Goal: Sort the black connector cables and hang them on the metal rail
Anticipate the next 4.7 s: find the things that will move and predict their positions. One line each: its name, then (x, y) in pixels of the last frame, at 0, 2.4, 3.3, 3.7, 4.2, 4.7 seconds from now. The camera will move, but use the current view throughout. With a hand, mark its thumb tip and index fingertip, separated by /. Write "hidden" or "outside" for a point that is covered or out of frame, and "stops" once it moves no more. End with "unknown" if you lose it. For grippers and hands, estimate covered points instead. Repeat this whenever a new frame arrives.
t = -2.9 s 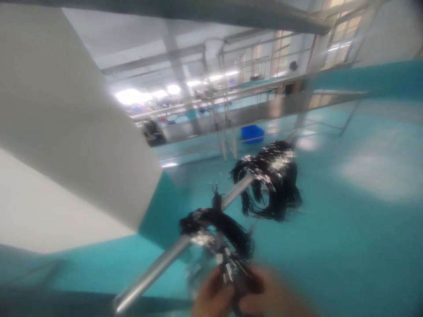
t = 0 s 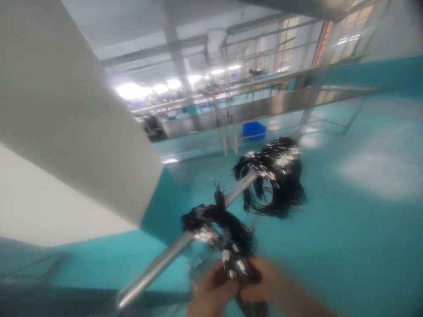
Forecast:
bundle of black connector cables: (237, 260) (240, 255) (240, 257) (240, 257) (239, 252) (241, 248)
left hand: (236, 286)/(236, 263) (237, 275)/(235, 255) (234, 273)/(230, 257) (233, 273)/(228, 252) (233, 270)/(231, 259) (236, 265)/(231, 253)
right hand: (248, 297)/(240, 286) (251, 279)/(238, 264) (250, 279)/(239, 266) (245, 281)/(237, 266) (243, 275)/(239, 269) (248, 265)/(243, 261)

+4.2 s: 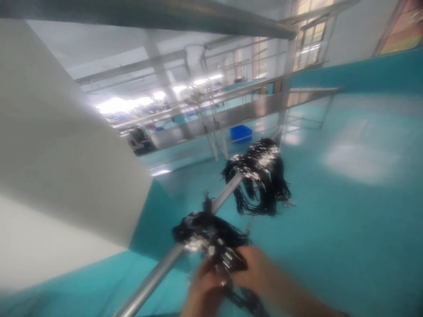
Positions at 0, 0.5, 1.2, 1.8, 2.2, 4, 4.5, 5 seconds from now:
bundle of black connector cables: (229, 257) (231, 253) (231, 259) (230, 261) (231, 260) (234, 252) (234, 252) (237, 249)
right hand: (232, 280)/(229, 275) (238, 269)/(235, 267) (236, 278)/(230, 277) (239, 294)/(230, 279) (242, 281)/(238, 279) (249, 272)/(247, 271) (251, 271)/(248, 270) (248, 269)/(244, 260)

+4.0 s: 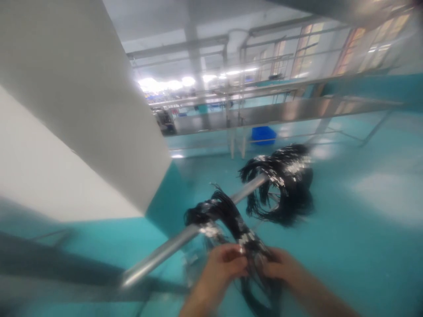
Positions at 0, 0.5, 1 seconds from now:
right hand: (263, 269)/(260, 268) (266, 270)/(261, 267) (259, 267)/(255, 256)

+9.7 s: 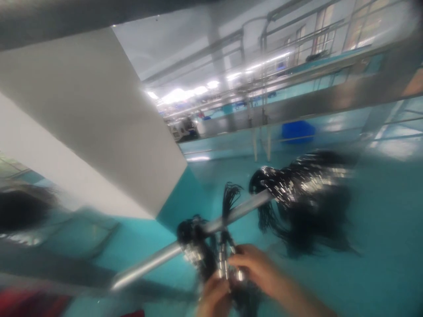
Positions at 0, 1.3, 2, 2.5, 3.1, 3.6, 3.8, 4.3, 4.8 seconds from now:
right hand: (231, 260)/(231, 264) (234, 257)/(238, 268) (234, 260)/(235, 265) (237, 258)/(241, 270) (237, 263)/(236, 265) (232, 267)/(232, 270) (230, 267)/(230, 263) (236, 265)/(233, 264) (237, 262)/(235, 260)

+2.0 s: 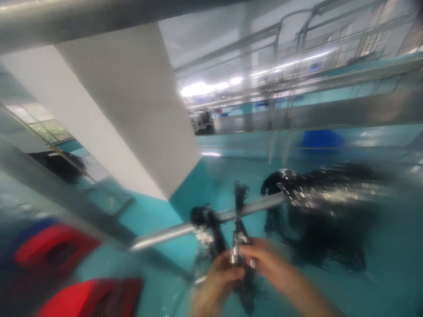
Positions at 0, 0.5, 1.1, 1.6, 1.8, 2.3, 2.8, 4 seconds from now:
left hand: (242, 271)/(240, 251) (239, 268)/(243, 258) (244, 267)/(243, 255) (237, 262)/(238, 257) (243, 263)/(241, 259) (238, 261)/(239, 258) unknown

